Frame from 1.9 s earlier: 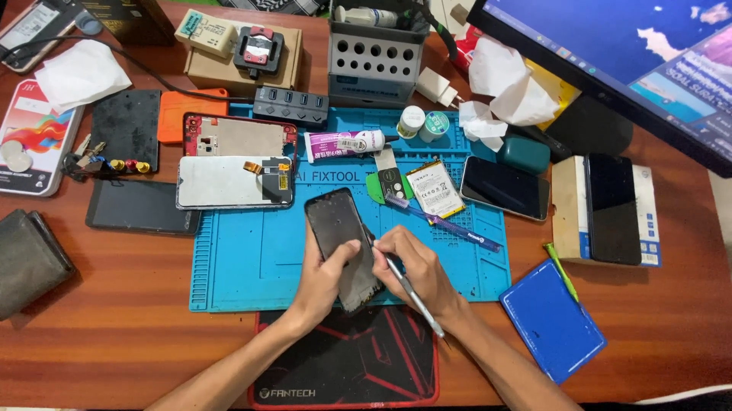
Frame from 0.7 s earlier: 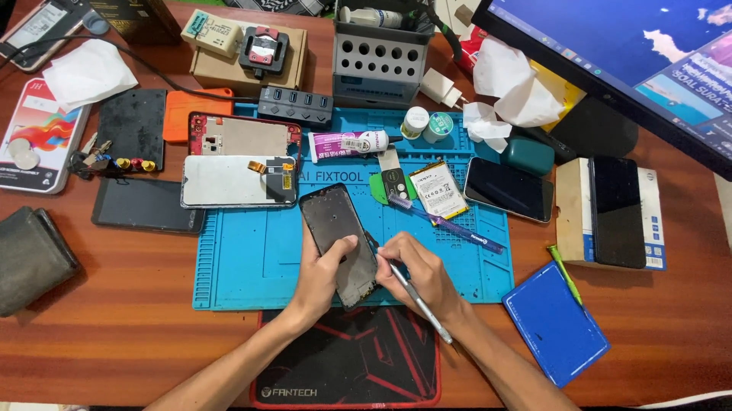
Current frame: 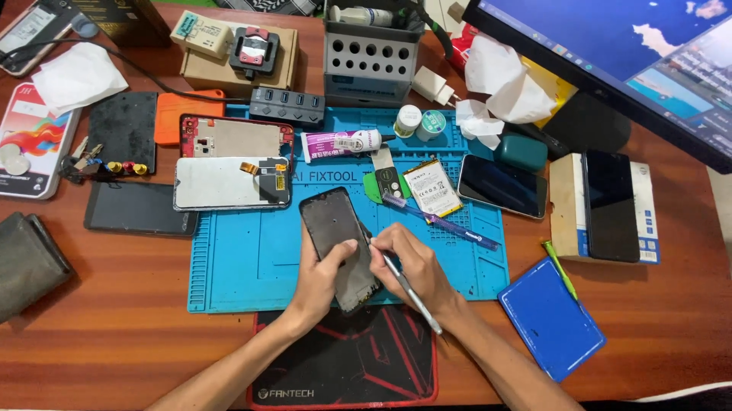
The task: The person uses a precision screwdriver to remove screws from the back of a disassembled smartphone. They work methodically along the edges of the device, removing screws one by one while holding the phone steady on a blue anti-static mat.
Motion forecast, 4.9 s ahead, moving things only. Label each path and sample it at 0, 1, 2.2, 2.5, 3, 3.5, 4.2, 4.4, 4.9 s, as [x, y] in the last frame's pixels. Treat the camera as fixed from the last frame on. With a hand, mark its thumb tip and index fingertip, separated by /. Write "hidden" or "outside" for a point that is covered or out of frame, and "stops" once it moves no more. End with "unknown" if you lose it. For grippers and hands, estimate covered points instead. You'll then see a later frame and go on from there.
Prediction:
black and grey smartphone frame: [340, 250] [323, 236] [326, 236] [325, 238] [323, 243] [333, 249] [338, 253] [335, 253] [342, 256]
silver precision screwdriver: [401, 280] [405, 296] [406, 298] [407, 296] [405, 294] [398, 290] [398, 287] [402, 295] [407, 280]
left hand: [347, 240]/[337, 208] [337, 226]/[324, 200] [340, 225]/[338, 191] [340, 227]/[340, 197] [337, 227]/[343, 207] [348, 234]/[351, 215] [349, 238]/[351, 215] stops

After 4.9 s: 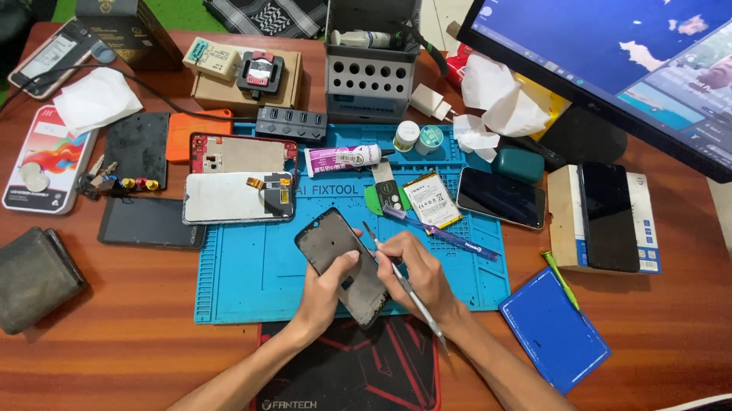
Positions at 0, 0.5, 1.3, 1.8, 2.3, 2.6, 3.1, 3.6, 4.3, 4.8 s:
left hand: [353, 251]/[356, 229] [353, 245]/[354, 224] [351, 245]/[353, 223] [370, 255]/[363, 230] [352, 246]/[351, 220] stops

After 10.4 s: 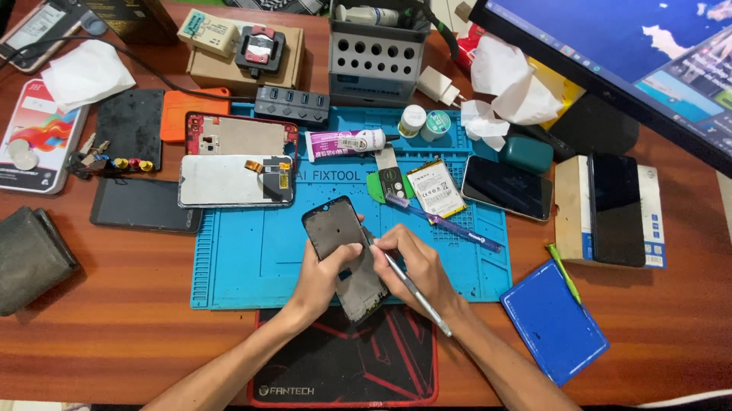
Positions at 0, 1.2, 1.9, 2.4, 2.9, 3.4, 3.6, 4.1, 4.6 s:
black and grey smartphone frame: [345, 259] [339, 255] [339, 263] [347, 264] [346, 265] [349, 265] [350, 266] [346, 273] [333, 276]
silver precision screwdriver: [408, 282] [415, 294] [405, 288] [396, 277] [398, 278] [398, 269] [397, 268] [407, 269] [430, 262]
left hand: [360, 241]/[359, 212] [346, 234]/[329, 184] [337, 225]/[342, 196] [348, 239]/[344, 202] [349, 238]/[343, 200] [351, 239]/[344, 202] [352, 239]/[349, 203] [349, 245]/[354, 212] [354, 249]/[361, 227]
right hand: [373, 249]/[378, 250] [373, 261]/[376, 259] [373, 259]/[374, 255] [368, 247]/[370, 247] [369, 251]/[375, 251] [365, 241]/[370, 241] [367, 238]/[369, 238] [374, 241]/[374, 241] [387, 242]/[389, 242]

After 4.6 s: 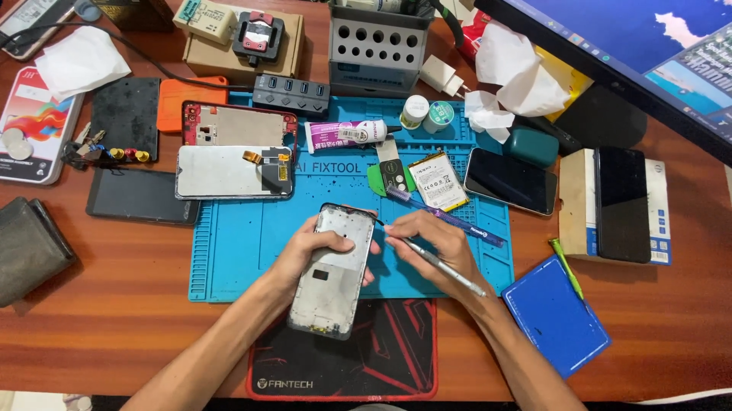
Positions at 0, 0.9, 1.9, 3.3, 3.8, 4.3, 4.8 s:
black and grey smartphone frame: [332, 271] [339, 253] stops
silver precision screwdriver: [430, 257] [396, 286] [397, 289] [397, 288] [406, 307] [402, 298] [400, 296]
left hand: [353, 243]/[360, 221] [337, 224]/[328, 190] [336, 225]/[328, 193] [337, 228]/[332, 197] [334, 224]/[327, 196] [334, 227]/[328, 197] [336, 227]/[332, 199]
right hand: [387, 236]/[389, 236] [365, 253]/[363, 249] [363, 253]/[365, 256] [365, 252]/[374, 266] [368, 266]/[375, 274] [366, 258]/[373, 270] [364, 257]/[373, 269]

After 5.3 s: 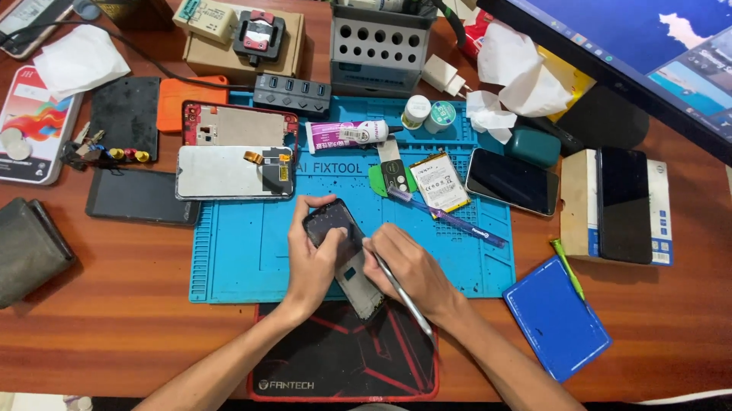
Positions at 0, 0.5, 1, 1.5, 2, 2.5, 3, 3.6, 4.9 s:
silver precision screwdriver: [398, 288] [410, 301] [404, 291] [401, 265] [411, 280] [407, 276] [407, 278] [403, 265] [403, 273]
left hand: [339, 232]/[338, 205] [340, 230]/[338, 206] [342, 229]/[340, 204] [341, 231]/[341, 200] [340, 227]/[340, 198] [342, 227]/[343, 199] [342, 228]/[343, 199] [347, 229]/[349, 199] [349, 233]/[355, 207]
right hand: [364, 248]/[370, 260] [369, 256]/[376, 264] [366, 252]/[371, 258] [375, 241]/[372, 236] [375, 256]/[379, 248] [373, 244]/[375, 242] [372, 248]/[379, 248] [368, 235]/[372, 236] [371, 239]/[377, 245]

